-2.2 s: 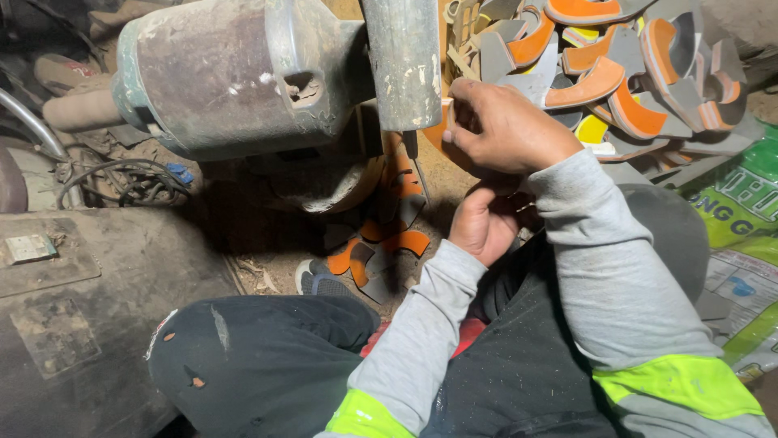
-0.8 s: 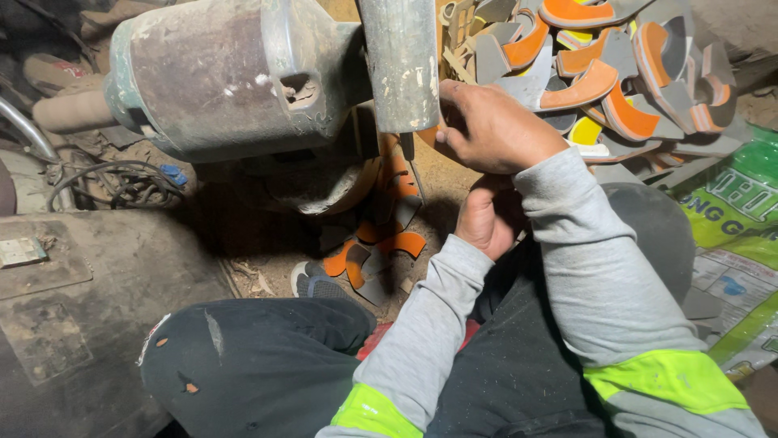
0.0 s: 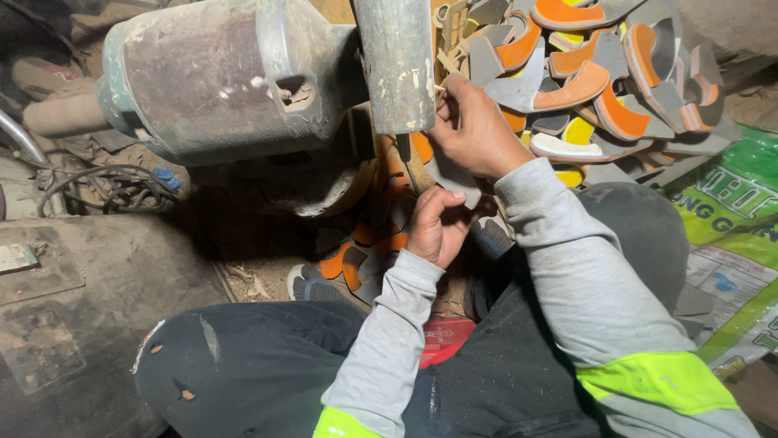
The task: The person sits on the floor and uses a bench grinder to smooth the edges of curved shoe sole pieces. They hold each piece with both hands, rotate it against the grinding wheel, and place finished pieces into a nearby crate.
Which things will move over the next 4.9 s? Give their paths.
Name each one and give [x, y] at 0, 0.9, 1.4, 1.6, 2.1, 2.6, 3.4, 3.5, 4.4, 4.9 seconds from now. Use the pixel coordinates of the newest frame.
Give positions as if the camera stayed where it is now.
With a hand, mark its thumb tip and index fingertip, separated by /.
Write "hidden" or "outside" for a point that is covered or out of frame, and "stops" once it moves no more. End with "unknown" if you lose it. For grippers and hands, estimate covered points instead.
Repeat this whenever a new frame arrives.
curved orange and grey sole piece: [435, 161] [428, 148] [430, 152] [452, 177] [442, 163] [429, 144] [450, 163] [469, 186] [429, 164] [422, 159]
left hand: [455, 195]/[454, 194] [432, 178]/[447, 164] [447, 183]/[459, 173] [495, 197]/[499, 197] [439, 204]/[435, 189] [447, 184]/[459, 178] [494, 183]/[503, 188] [527, 197]/[536, 206] [434, 207]/[420, 185] [420, 190]/[412, 186]
right hand: [423, 116]/[440, 109] [423, 92]/[439, 89] [425, 99]/[439, 95] [435, 148]/[447, 143] [458, 143]/[451, 143] [425, 103]/[442, 108] [426, 131]/[445, 126] [438, 164]/[459, 156] [444, 146]/[463, 105] [439, 137]/[454, 91]

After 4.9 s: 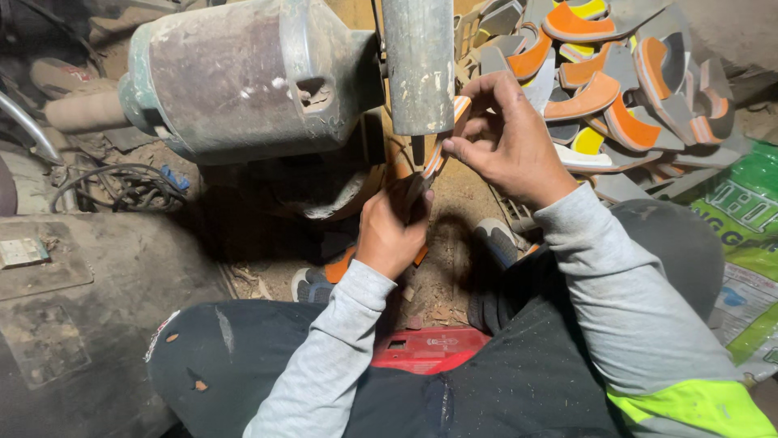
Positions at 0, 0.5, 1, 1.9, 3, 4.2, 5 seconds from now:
curved orange and grey sole piece: [432, 164] [428, 163] [425, 169] [412, 193] [425, 169] [421, 185] [419, 176]
left hand: [429, 196]/[421, 192] [426, 192]/[419, 186] [406, 206]/[403, 198] [382, 223]/[386, 213] [418, 200]/[411, 190] [385, 219]/[389, 208] [390, 189]/[397, 175]
right hand: [450, 144]/[465, 98] [443, 140]/[463, 91] [437, 145]/[456, 102] [430, 184]/[449, 154] [438, 143]/[453, 96] [455, 161]/[459, 137] [445, 141]/[451, 123]

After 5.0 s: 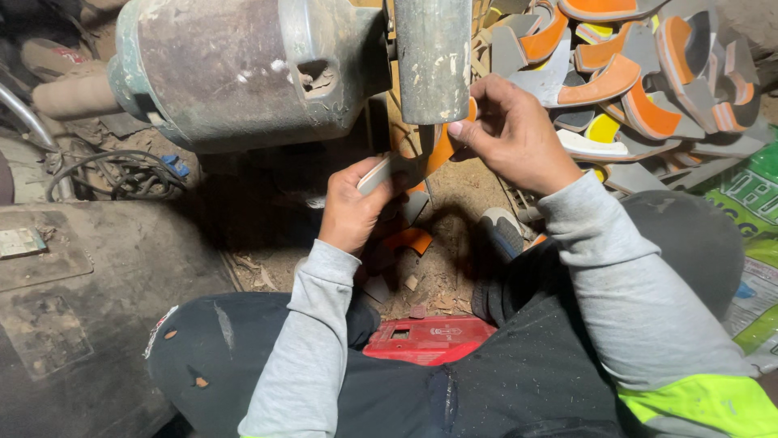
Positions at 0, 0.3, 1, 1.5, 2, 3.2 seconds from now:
curved orange and grey sole piece: [425, 164] [414, 176] [427, 162] [409, 179] [435, 178] [419, 171]
left hand: [395, 177]/[403, 162] [384, 188]/[387, 184] [389, 175]/[395, 157] [371, 186]/[373, 178] [391, 185]/[393, 169] [379, 176]/[388, 170]
right hand: [453, 127]/[460, 108] [443, 149]/[446, 136] [465, 127]/[469, 110] [441, 153]/[442, 142] [468, 137]/[475, 140] [452, 125]/[460, 129]

